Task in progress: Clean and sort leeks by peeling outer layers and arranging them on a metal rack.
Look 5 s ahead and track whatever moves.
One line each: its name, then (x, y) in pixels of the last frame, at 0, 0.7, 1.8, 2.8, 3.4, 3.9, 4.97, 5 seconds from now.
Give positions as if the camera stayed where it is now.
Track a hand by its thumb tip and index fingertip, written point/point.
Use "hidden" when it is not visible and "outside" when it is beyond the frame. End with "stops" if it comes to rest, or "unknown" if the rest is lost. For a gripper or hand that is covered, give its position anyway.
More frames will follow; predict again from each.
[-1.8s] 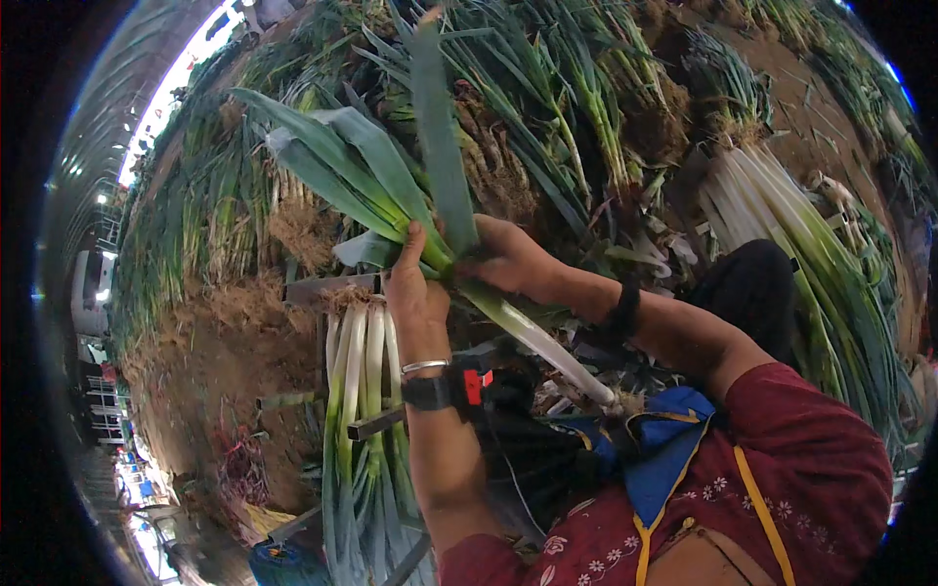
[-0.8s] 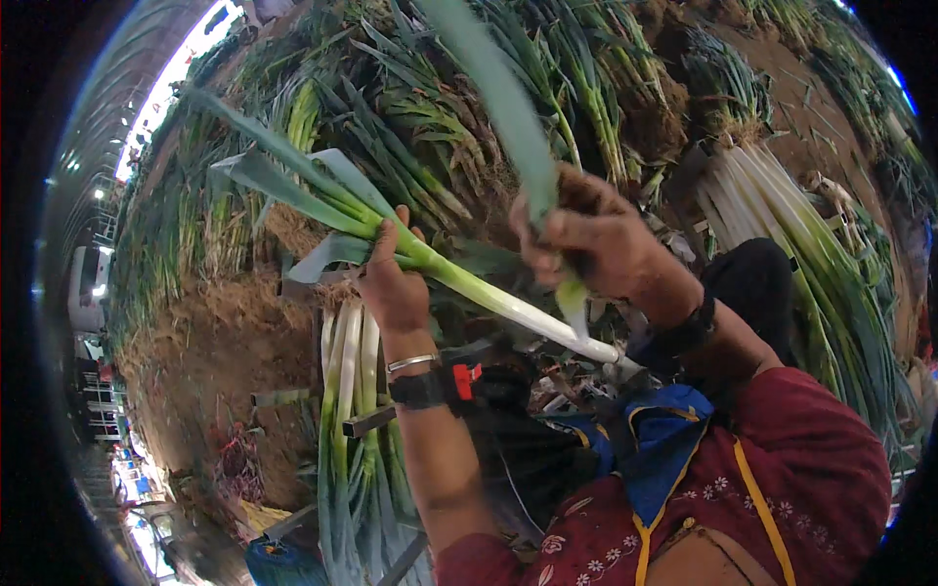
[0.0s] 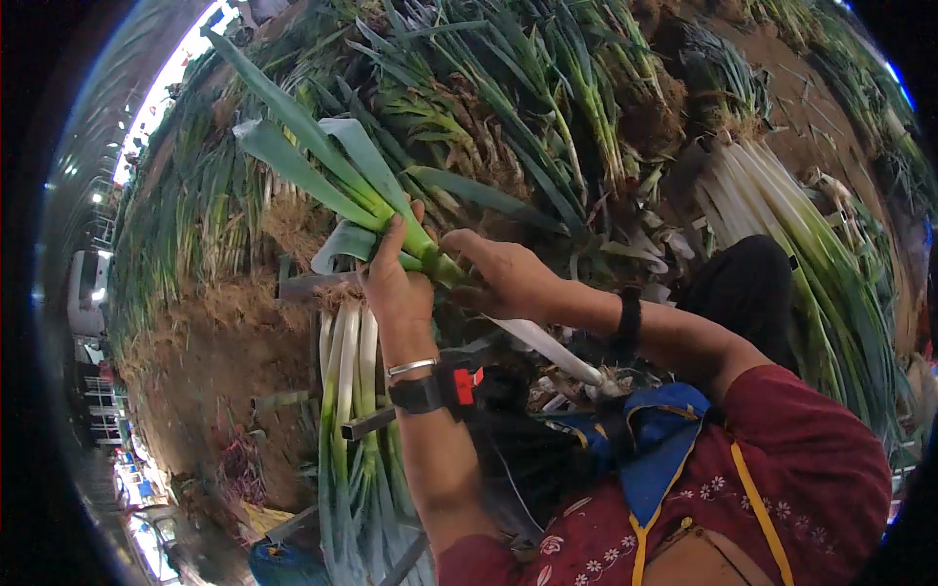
leek with long white stalk: (437, 264) (442, 260) (438, 281) (334, 328) (359, 284) (377, 297) (332, 327) (325, 333)
leek leaf with wide white sheath: (344, 245) (314, 264) (410, 123) (691, 181) hidden hidden hidden hidden
left hand: (396, 217)/(388, 199) (383, 224)/(389, 197) (410, 227)/(401, 225) (254, 343)/(256, 324) (276, 292)/(285, 286) (298, 288)/(303, 282) (238, 351)/(239, 338) (233, 358)/(234, 345)
right hand: (457, 299)/(448, 248) (460, 285)/(459, 248) (471, 330)/(471, 306) (752, 132)/(745, 132) (543, 245)/(529, 218) (550, 289)/(551, 273) (578, 273)/(567, 259) (599, 269)/(591, 257)

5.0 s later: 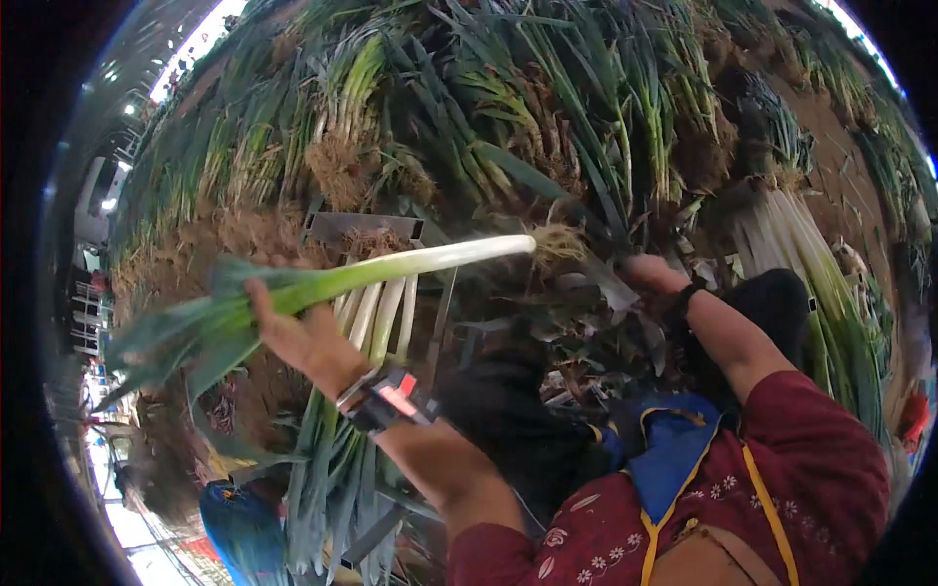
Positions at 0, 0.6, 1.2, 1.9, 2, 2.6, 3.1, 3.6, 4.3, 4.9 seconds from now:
leek with long white stalk: (359, 274) (323, 370) (345, 375) (359, 360) (359, 360) (359, 360) (359, 360) (359, 360) (359, 360) hidden
thick leek with curled leaves: (472, 152) (472, 152) (494, 133) (539, 186) (526, 187) (466, 226) (468, 229) (480, 220) (423, 247) (369, 272)
withered leek leaf strip: hidden hidden hidden hidden hidden hidden hidden hidden (545, 311) (666, 383)
whitish leek skin: hidden hidden hidden hidden hidden hidden hidden hidden (528, 292) (450, 273)
left hand: (250, 279)/(253, 267) (303, 427)/(275, 435) (270, 417)/(292, 421) (427, 177)/(433, 164) (446, 165)/(453, 156) (420, 152)/(423, 162) (409, 150)/(420, 153) (379, 176)/(443, 151) (344, 194)/(365, 155) (290, 246)/(303, 215)
right hand: (623, 282)/(617, 269) (508, 225)/(513, 202) (543, 193)/(532, 187) (633, 332)/(600, 286) (641, 351)/(609, 304) (530, 310)/(514, 288) (528, 286)/(516, 286) (541, 262)/(519, 291) (576, 282)/(565, 290) (717, 346)/(709, 358)

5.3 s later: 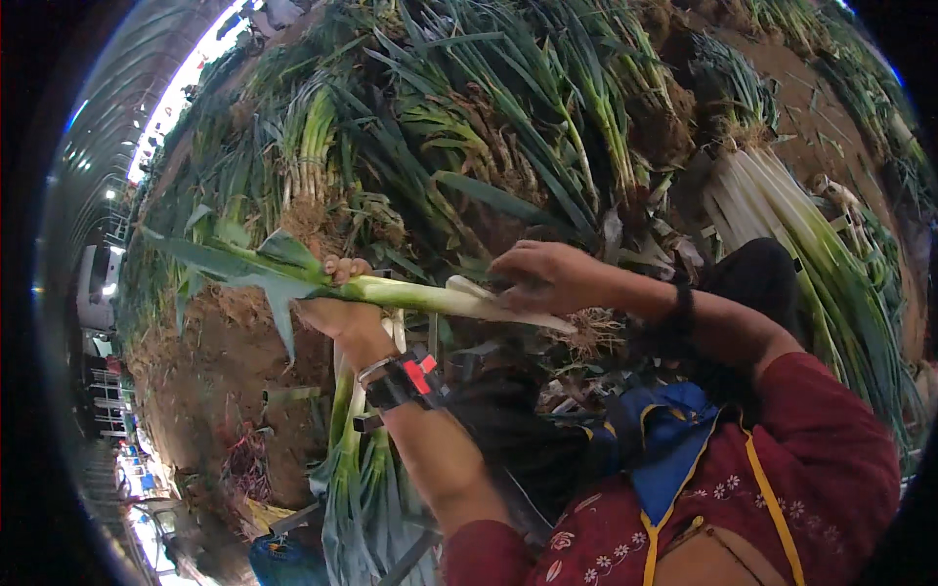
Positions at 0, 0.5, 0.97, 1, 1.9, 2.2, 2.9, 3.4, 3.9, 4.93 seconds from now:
thick leek with curled leaves: (396, 294) (388, 293) (377, 313) (372, 314) (403, 269) (409, 276) (354, 309) (397, 293) (407, 291) (423, 302)
whitish leek skin: (476, 293) (485, 267) (649, 321) (675, 327) hidden hidden hidden hidden hidden hidden
pale green leek sheath: hidden hidden hidden hidden (460, 256) (502, 270) (637, 232) (388, 201) stops
long curved leek leaf: hidden hidden hidden hidden hidden hidden hidden hidden (388, 154) (617, 216)
left hand: (289, 277)/(312, 239) (291, 274)/(312, 266) (284, 295)/(294, 294) (281, 299)/(291, 298) (357, 261)/(331, 245) (339, 262)/(330, 251) (305, 308)/(294, 301) (326, 258)/(329, 231) (369, 251)/(386, 233) (377, 238)/(387, 225)
right hand: (507, 303)/(500, 274) (508, 262)/(505, 262) (643, 274)/(638, 294) (662, 285)/(658, 306) (481, 250)/(482, 246) (513, 231)/(512, 227) (648, 209)/(643, 184) (440, 288)/(430, 262) (403, 265)/(399, 246) (604, 242)/(588, 220)

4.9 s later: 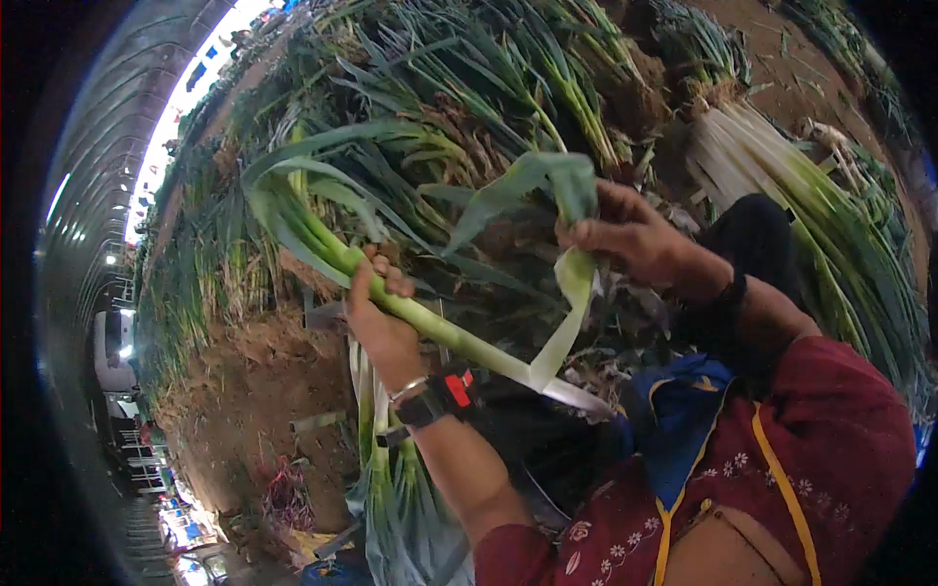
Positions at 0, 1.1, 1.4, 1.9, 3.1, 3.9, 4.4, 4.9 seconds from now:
thick leek with curled leaves: (418, 316) (375, 368) (377, 363) (370, 347) (395, 296) (388, 307) (378, 319) (379, 319)
long curved leek leaf: (572, 205) (598, 244) (577, 178) stops
narrow leek leaf with pale base: hidden hidden hidden (258, 443) (324, 384) (575, 276) (568, 313) (568, 313)
left hand: (364, 263)/(372, 250) (281, 366)/(287, 363) (283, 353)/(288, 349) (287, 364)/(296, 350) (324, 297)/(328, 285) (285, 352)/(296, 344) stops
right hand: (576, 230)/(558, 211) (591, 221)/(587, 195) (532, 357)/(515, 329) (517, 315)/(503, 299) (391, 296)/(375, 273) (589, 173)/(583, 164) (504, 254)/(503, 241) (509, 243)/(508, 236)

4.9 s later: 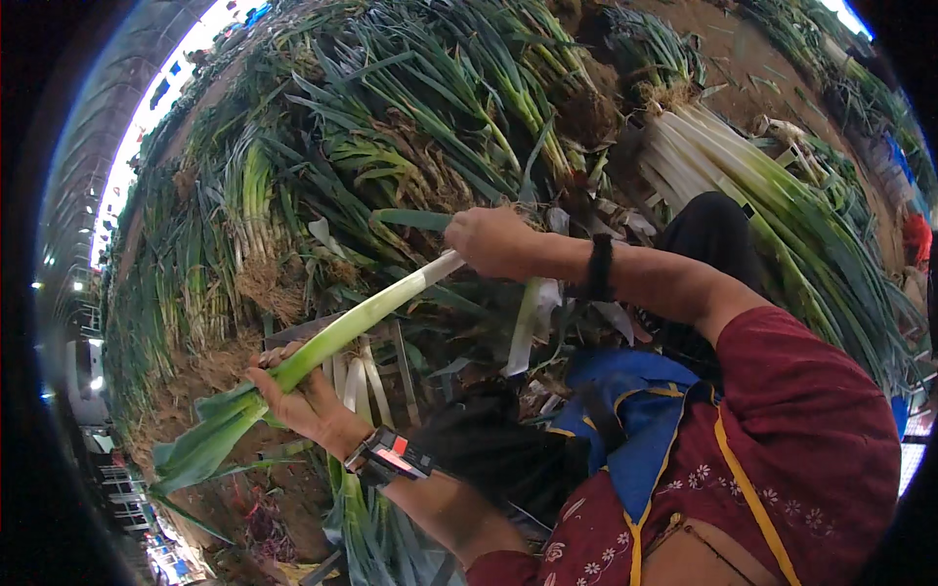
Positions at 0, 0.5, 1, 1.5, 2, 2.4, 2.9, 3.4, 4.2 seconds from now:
left hand: (247, 372)/(253, 360) (243, 381)/(248, 376) (244, 379)/(249, 367) (244, 388)/(247, 373) (232, 420)/(241, 400) (233, 403)/(244, 388) (241, 393)/(252, 381) (250, 389)/(261, 382) (306, 377)/(282, 384)
right hand: (463, 252)/(463, 245) (506, 158)/(504, 173) (477, 266)/(472, 261) (486, 270)/(481, 264) (515, 180)/(505, 188) (513, 216)/(491, 197) (476, 249)/(470, 237) (480, 256)/(472, 246) (518, 202)/(499, 192)

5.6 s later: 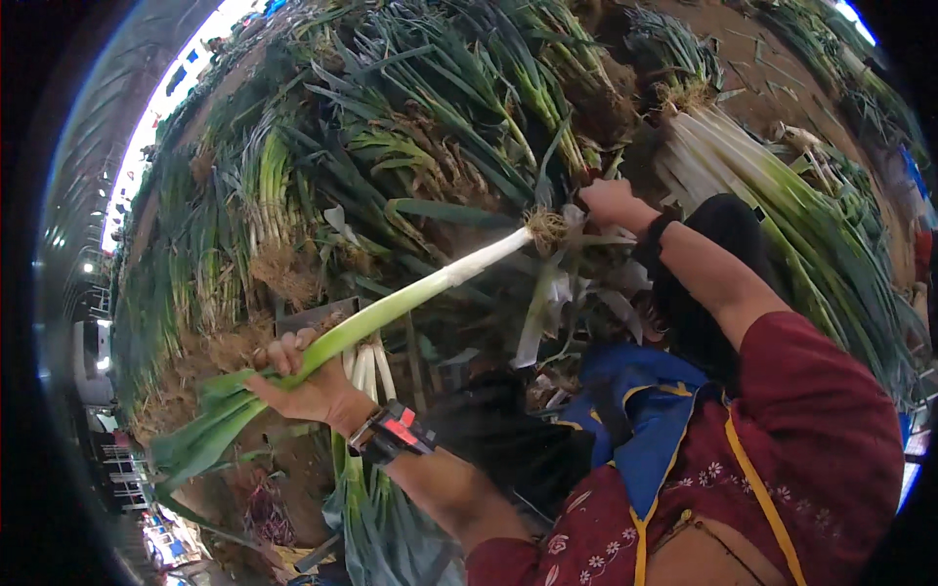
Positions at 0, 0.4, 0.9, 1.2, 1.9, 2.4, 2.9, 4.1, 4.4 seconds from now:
thick leek with curled leaves: (352, 331) (354, 324) (353, 333) (356, 337) (364, 371) (352, 398) (359, 409) stops
left hand: (245, 373)/(262, 352) (248, 371)/(262, 345) (244, 384)/(256, 358) (245, 399)/(259, 369) (247, 431)/(259, 378) (246, 498)/(230, 456) (258, 510)/(236, 477) (261, 514)/(239, 485) (259, 505)/(235, 470)
right hand: (588, 209)/(583, 200) (469, 280)/(463, 264) (482, 211)/(485, 214) (517, 170)/(514, 181) (435, 370)/(445, 349) (609, 274)/(608, 271) (507, 289)/(488, 277) (521, 245)/(519, 252) (549, 225)/(538, 207)

